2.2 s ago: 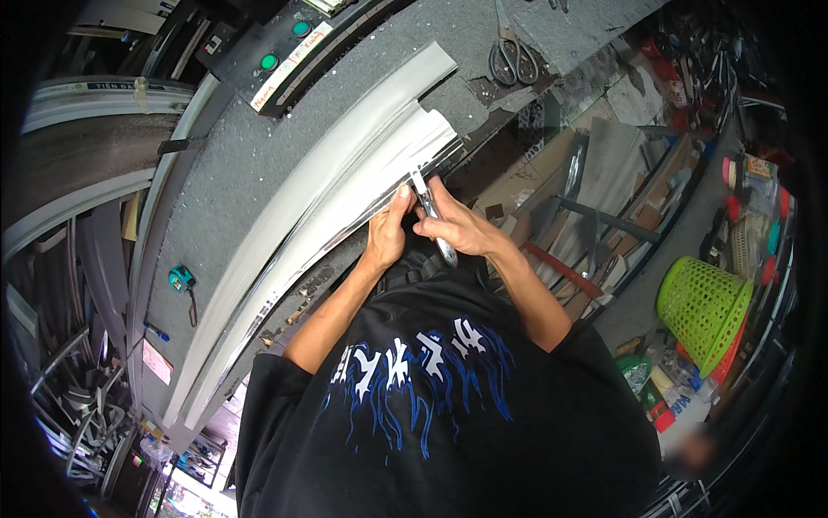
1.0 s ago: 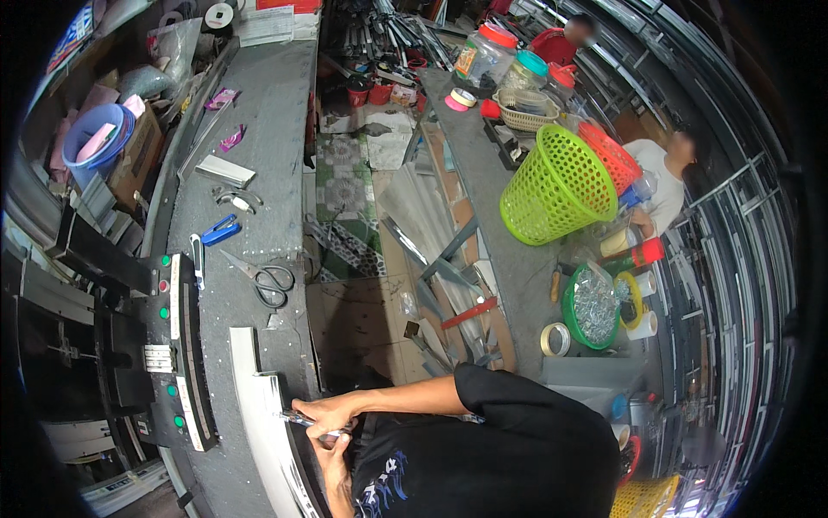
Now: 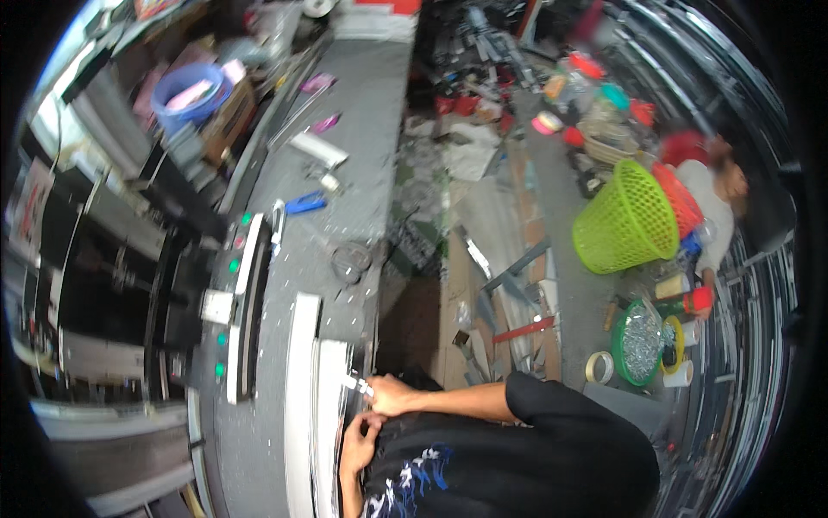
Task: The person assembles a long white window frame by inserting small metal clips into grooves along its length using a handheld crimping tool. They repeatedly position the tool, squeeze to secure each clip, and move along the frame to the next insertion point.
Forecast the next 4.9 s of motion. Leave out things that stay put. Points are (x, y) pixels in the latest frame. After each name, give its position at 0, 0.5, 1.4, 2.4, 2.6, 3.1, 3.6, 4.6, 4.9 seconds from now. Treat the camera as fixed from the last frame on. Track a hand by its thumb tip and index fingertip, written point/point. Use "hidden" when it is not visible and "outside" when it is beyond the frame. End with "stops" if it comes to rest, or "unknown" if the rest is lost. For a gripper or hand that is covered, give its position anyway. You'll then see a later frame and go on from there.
metal crimping pliers: (365, 388) (374, 381) (376, 376) (486, 171) (526, 143) (588, 118) (616, 110) (324, 393) (391, 422)
long white grooved frame profile: (330, 486) (320, 512) (316, 513) (339, 490) stops
left hand: (379, 421)/(377, 416) (361, 406)/(363, 392) (343, 406)/(360, 390) (362, 404)/(372, 397) (362, 405)/(371, 398) (361, 405)/(368, 397) (361, 404)/(369, 398) (319, 391)/(352, 376) (389, 411)/(401, 401)
right hand: (366, 401)/(369, 390) (373, 391)/(378, 387) (388, 382)/(391, 370) (490, 176)/(494, 150) (506, 153)/(519, 128) (556, 95)/(584, 87) (569, 77)/(596, 64) (321, 411)/(344, 368) (501, 458)/(501, 453)

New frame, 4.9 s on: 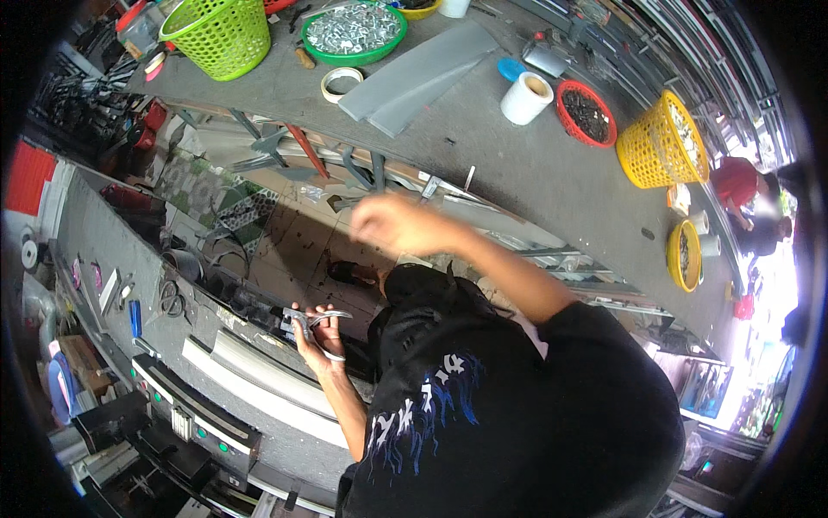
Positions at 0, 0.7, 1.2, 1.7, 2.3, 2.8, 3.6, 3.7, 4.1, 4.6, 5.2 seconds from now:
metal crimping pliers: (309, 325) (298, 334) stops
white cigarette: (470, 177) (464, 174) (353, 201) (319, 211) (518, 501) outside (451, 448) (451, 448) (451, 448) (451, 448) (477, 431)
right hand: (367, 240)/(363, 236) (472, 172)/(470, 164) (370, 200)/(363, 190) (315, 199)/(311, 203) outside (541, 510)/(556, 505) (405, 379)/(394, 370) (404, 381)/(394, 372) (427, 400)/(418, 398) outside outside

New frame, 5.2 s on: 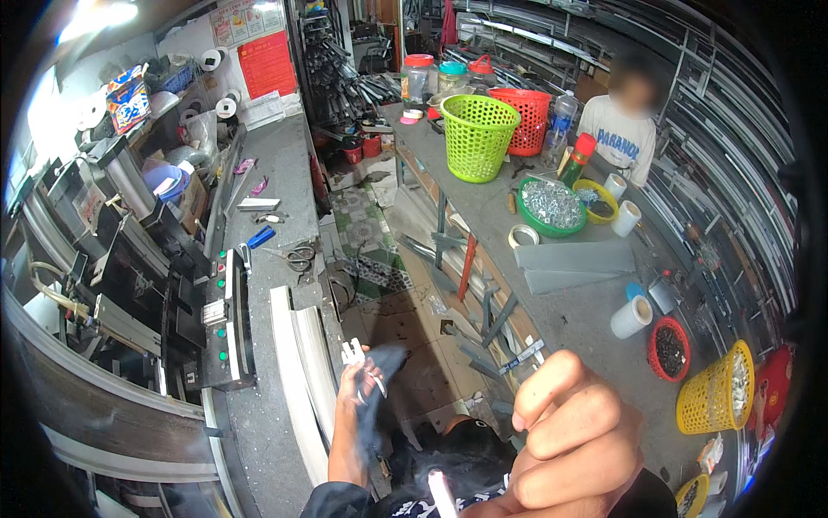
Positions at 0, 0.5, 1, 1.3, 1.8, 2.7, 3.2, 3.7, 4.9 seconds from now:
metal crimping pliers: (358, 361) (359, 363) (358, 363) (355, 364) (355, 365) (352, 367) (342, 376) (329, 371) (434, 429)
white cigarette: (442, 495) (454, 495) (442, 469) (422, 360) (475, 393) hidden hidden hidden hidden
left hand: (362, 359)/(366, 347) (362, 359)/(366, 347) (360, 361)/(364, 348) (356, 360)/(362, 347) (352, 360)/(360, 348) (346, 362)/(356, 351) (337, 367)/(340, 357) (333, 354)/(344, 346) (435, 417)/(446, 424)
right hand: outside outside (477, 465)/(473, 478) (431, 363)/(433, 356) (477, 391)/(478, 385) (579, 351)/(579, 355) (572, 360)/(574, 362) (549, 355)/(560, 355) (442, 432)/(434, 429)

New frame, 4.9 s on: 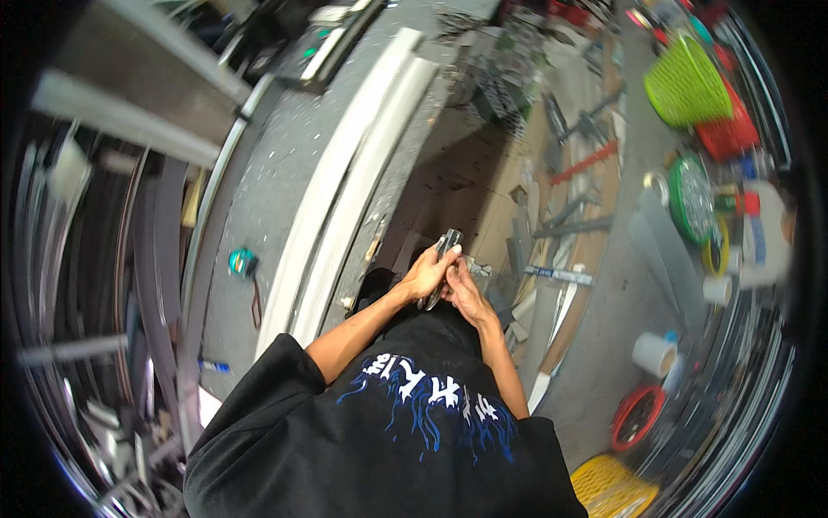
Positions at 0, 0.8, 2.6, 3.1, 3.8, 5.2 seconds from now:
metal crimping pliers: (444, 256) (467, 306) (489, 279) (496, 285) (509, 290) (423, 205)
long white grooved frame profile: (323, 275) (310, 308) (292, 323) (298, 326) (298, 317) (313, 283)
left hand: (457, 247)/(456, 262) (325, 322)/(293, 308) (300, 344)/(285, 342) (308, 343)/(291, 348) (307, 343)/(287, 345) (323, 280)/(314, 271)
right hand: (448, 266)/(443, 258) (460, 308)/(448, 304) (488, 262)/(479, 271) (493, 267)/(486, 278) (505, 269)/(500, 279) (405, 220)/(411, 213)

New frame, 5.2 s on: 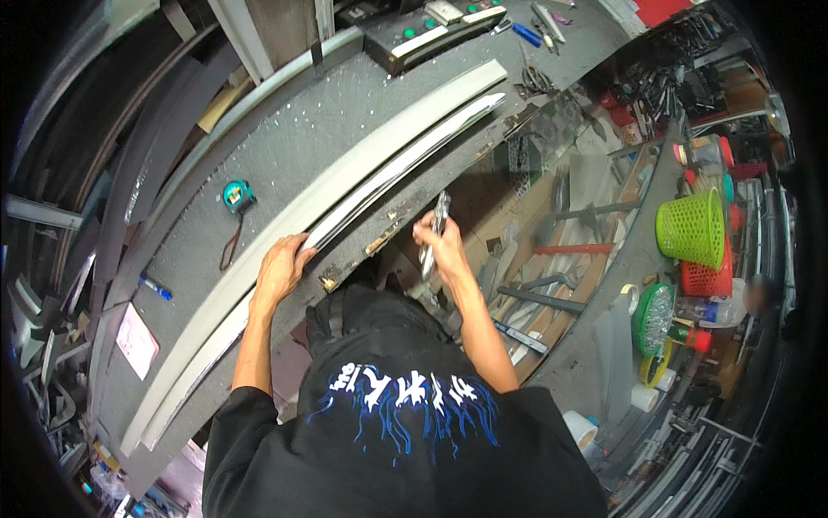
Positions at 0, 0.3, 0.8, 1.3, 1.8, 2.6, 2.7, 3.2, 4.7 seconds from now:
metal crimping pliers: (437, 224) (426, 195) (374, 212) (368, 192) (364, 205) (385, 204) (388, 204) (380, 210) (304, 244)
long white grooved frame profile: (304, 250) (305, 253) (316, 246) (287, 268) (309, 247) (302, 262) (300, 263) (294, 271) (292, 273)
left hand: (312, 250)/(305, 237) (314, 253)/(308, 242) (306, 247)/(307, 240) (278, 313)/(283, 311) (267, 293)/(273, 287) (289, 278)/(294, 285) (292, 280)/(296, 285) (298, 286)/(299, 285) (289, 300)/(290, 297)
right hand: (415, 230)/(423, 226) (405, 199)/(414, 193) (392, 208)/(373, 194) (380, 194)/(368, 181) (379, 201)/(363, 187) (395, 197)/(375, 194) (396, 197)/(376, 195) (391, 204)/(372, 202) (316, 257)/(307, 245)

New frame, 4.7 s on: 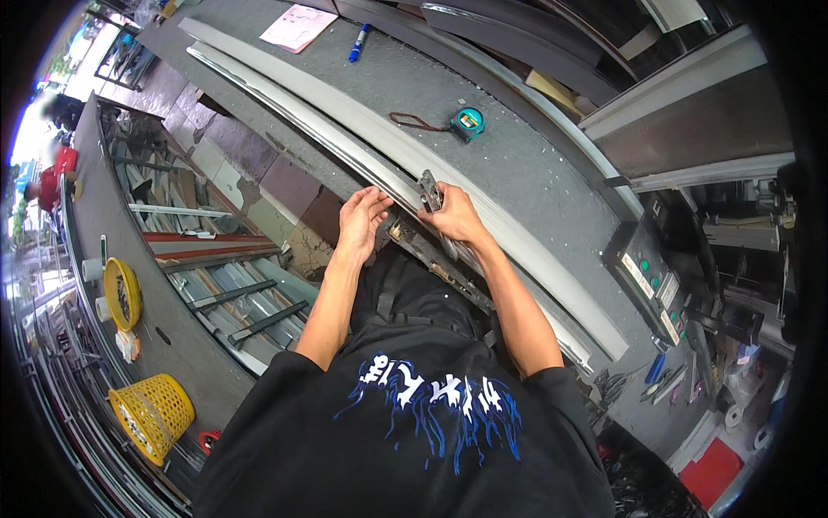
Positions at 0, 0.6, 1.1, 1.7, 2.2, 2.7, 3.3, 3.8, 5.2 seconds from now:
metal crimping pliers: (432, 198) (429, 194) (464, 321) (383, 267) (378, 234) (380, 232) (382, 231) (384, 232) (378, 209)
left hand: (374, 191)/(376, 190) (393, 184)/(388, 190) (389, 200)/(386, 208) (390, 199)/(387, 204) (388, 198)/(391, 203) (386, 200)/(392, 205) (386, 203)/(394, 201) (387, 201)/(396, 196) (386, 181)/(390, 192)
right hand: (421, 213)/(431, 201) (428, 207)/(440, 194) (443, 283)/(458, 283) (352, 273)/(374, 269) (351, 236)/(380, 237) (355, 232)/(380, 231) (358, 232)/(381, 227) (359, 234)/(375, 229) (354, 212)/(357, 215)

